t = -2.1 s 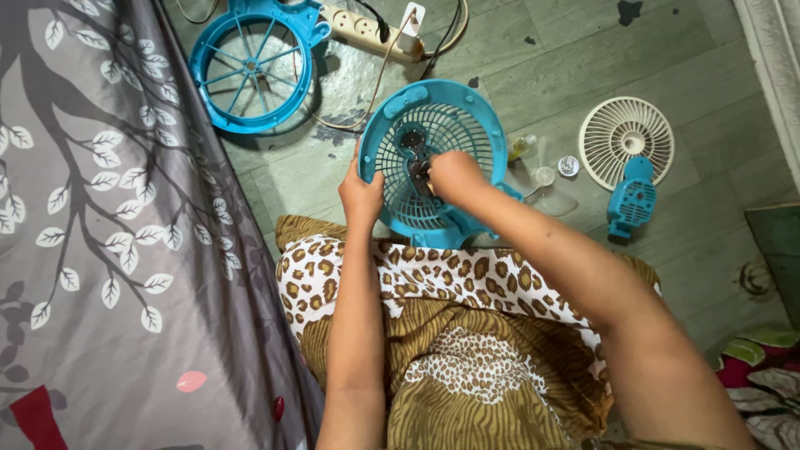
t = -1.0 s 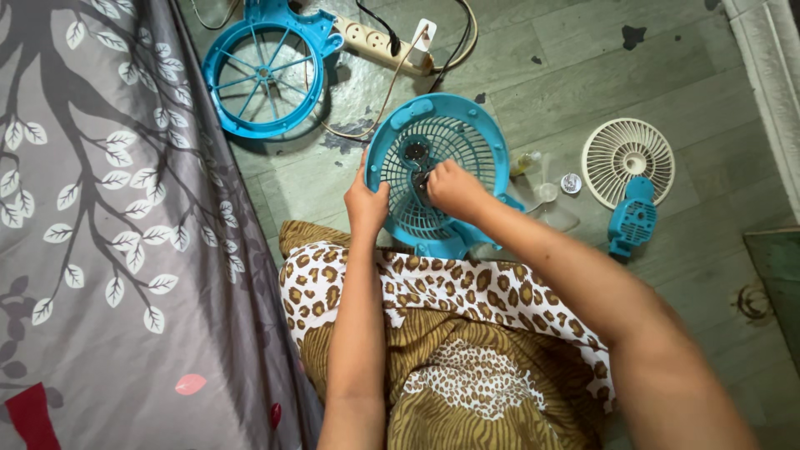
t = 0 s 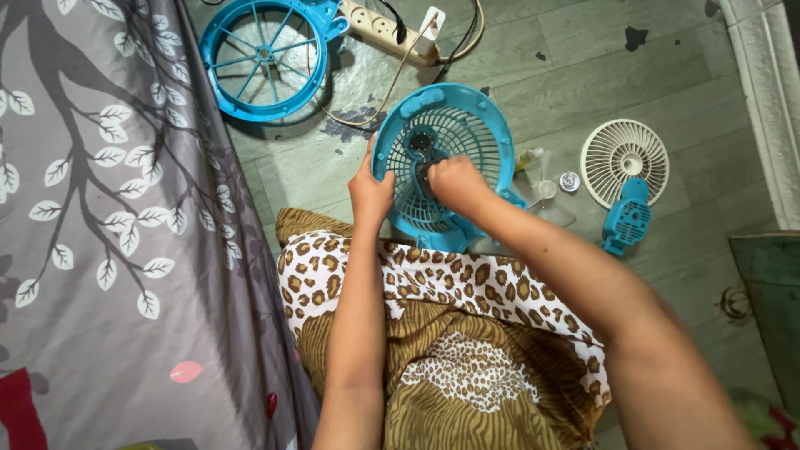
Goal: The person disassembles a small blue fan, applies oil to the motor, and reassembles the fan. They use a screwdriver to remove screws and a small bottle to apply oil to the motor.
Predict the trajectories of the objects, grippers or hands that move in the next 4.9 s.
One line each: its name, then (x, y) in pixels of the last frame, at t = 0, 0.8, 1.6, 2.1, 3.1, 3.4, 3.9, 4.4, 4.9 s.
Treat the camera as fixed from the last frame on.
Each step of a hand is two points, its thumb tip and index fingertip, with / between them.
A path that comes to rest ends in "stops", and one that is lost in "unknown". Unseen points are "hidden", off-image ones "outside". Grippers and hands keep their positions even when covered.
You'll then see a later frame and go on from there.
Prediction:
right hand: (439, 180)/(445, 179) (444, 179)/(447, 178) (455, 182)/(456, 176) (447, 174)/(450, 177) (446, 182)/(453, 180) (450, 181)/(453, 178) (444, 184)/(453, 181) (447, 173)/(452, 182) (445, 176)/(453, 181)

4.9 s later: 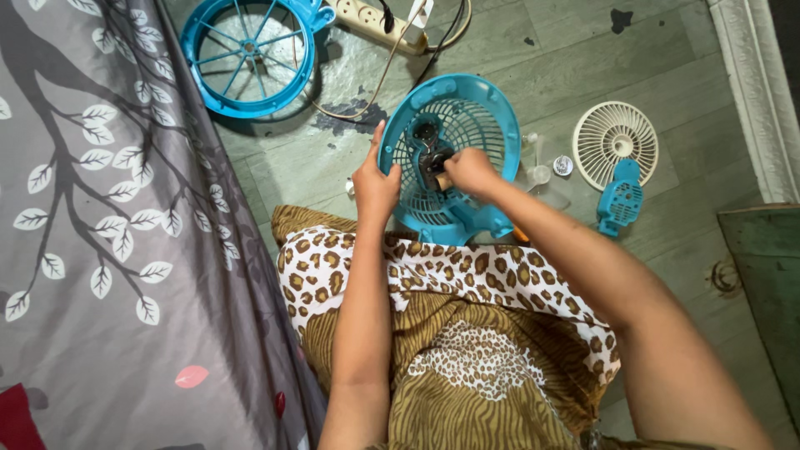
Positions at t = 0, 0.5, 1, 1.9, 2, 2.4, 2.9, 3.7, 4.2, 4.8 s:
right hand: (442, 164)/(450, 169) (449, 168)/(451, 167) (449, 162)/(457, 165) (454, 169)/(458, 169) (449, 167)/(456, 169) (452, 175)/(458, 173) (452, 161)/(454, 161) (453, 168)/(458, 167) (454, 163)/(462, 170) (513, 212)/(509, 211)

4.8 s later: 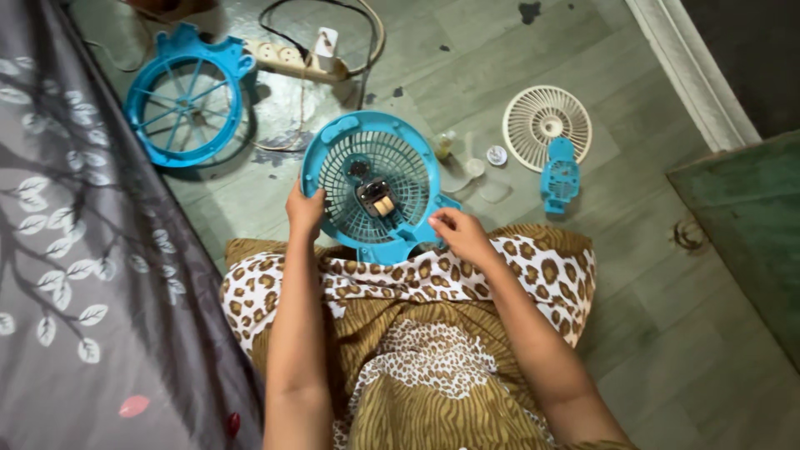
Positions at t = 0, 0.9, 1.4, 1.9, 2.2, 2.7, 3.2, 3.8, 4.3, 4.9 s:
blue fan housing with motor: (371, 183) (368, 185) (368, 185) (368, 185) (368, 185) (367, 190) (378, 184) (377, 188) (361, 170) (335, 126)
small blue vented motor cover: (560, 176) (560, 176) (560, 176) (554, 163) (553, 161) (555, 159) (443, 177) (533, 187) stops
left hand: (322, 190)/(311, 175) (321, 187)/(288, 162) (304, 194)/(289, 179) (306, 193)/(295, 184) (306, 194)/(294, 183) (318, 199)/(288, 192) (331, 198)/(311, 183) (324, 197)/(327, 196) (308, 186)/(314, 186) (294, 161)/(281, 144)
right hand: (432, 223)/(432, 222) (510, 191)/(521, 177) (490, 205)/(507, 180) (535, 176)/(571, 167) (540, 175)/(571, 164) (550, 167)/(579, 160) (445, 186)/(468, 147) (518, 196)/(559, 179) (451, 168)/(469, 144) (354, 161)/(356, 142)

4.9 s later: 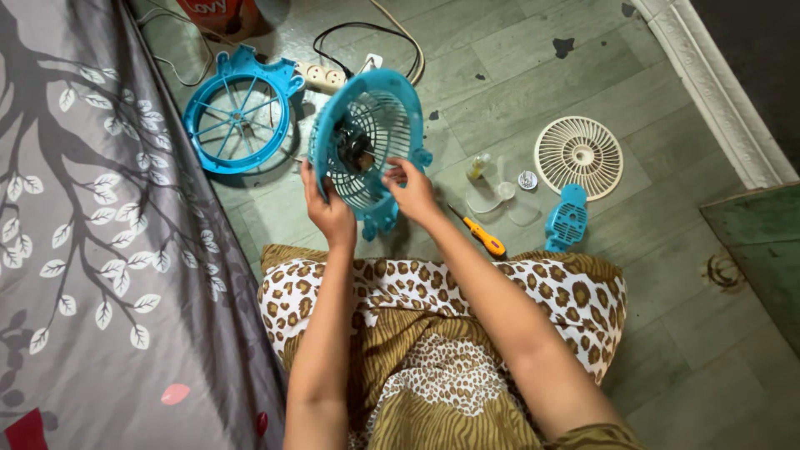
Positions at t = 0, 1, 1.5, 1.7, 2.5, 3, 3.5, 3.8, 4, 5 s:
blue fan housing with motor: (368, 146) (376, 169) stops
left hand: (326, 179)/(315, 162) (360, 214)/(339, 196) (306, 173)/(311, 167) (327, 141)/(336, 138) (335, 134)/(342, 131) stops
right hand: (384, 179)/(388, 161) (392, 180)/(394, 169) (407, 163)/(400, 134) (410, 165)/(400, 140) (406, 168)/(401, 138) (408, 165)/(399, 139) (421, 157)/(398, 137) stops

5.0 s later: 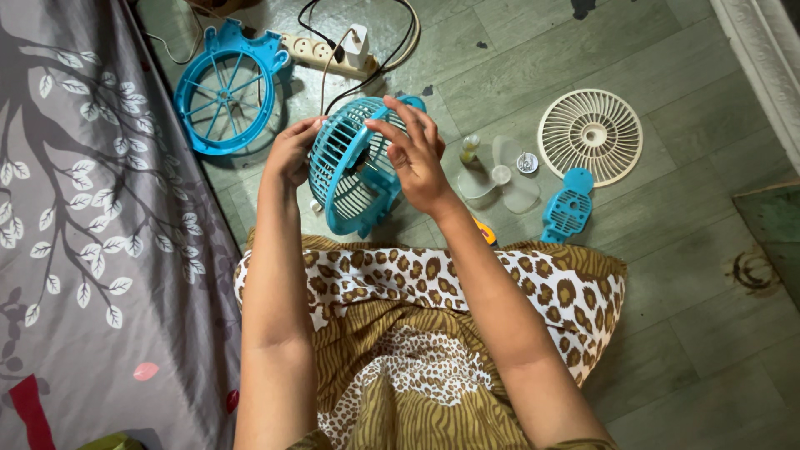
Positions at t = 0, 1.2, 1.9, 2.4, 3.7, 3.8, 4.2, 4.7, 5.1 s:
blue fan housing with motor: (358, 164) (362, 153) (370, 182) (376, 186) (380, 188) (381, 189) (383, 189) stops
small oil bottle: (469, 150) (469, 150) (469, 150) (475, 149) (365, 166) stops
left hand: (318, 121)/(327, 119) (326, 195)/(311, 150) (328, 201)/(322, 186) (332, 206)/(328, 192) (346, 208)/(333, 171) (347, 208)/(332, 171) (349, 208)/(337, 173) stops
right hand: (388, 146)/(367, 126) (425, 166)/(447, 130) (489, 189)/(503, 167) (464, 155)/(483, 139) (398, 173)/(383, 159) (398, 173)/(383, 159) stops

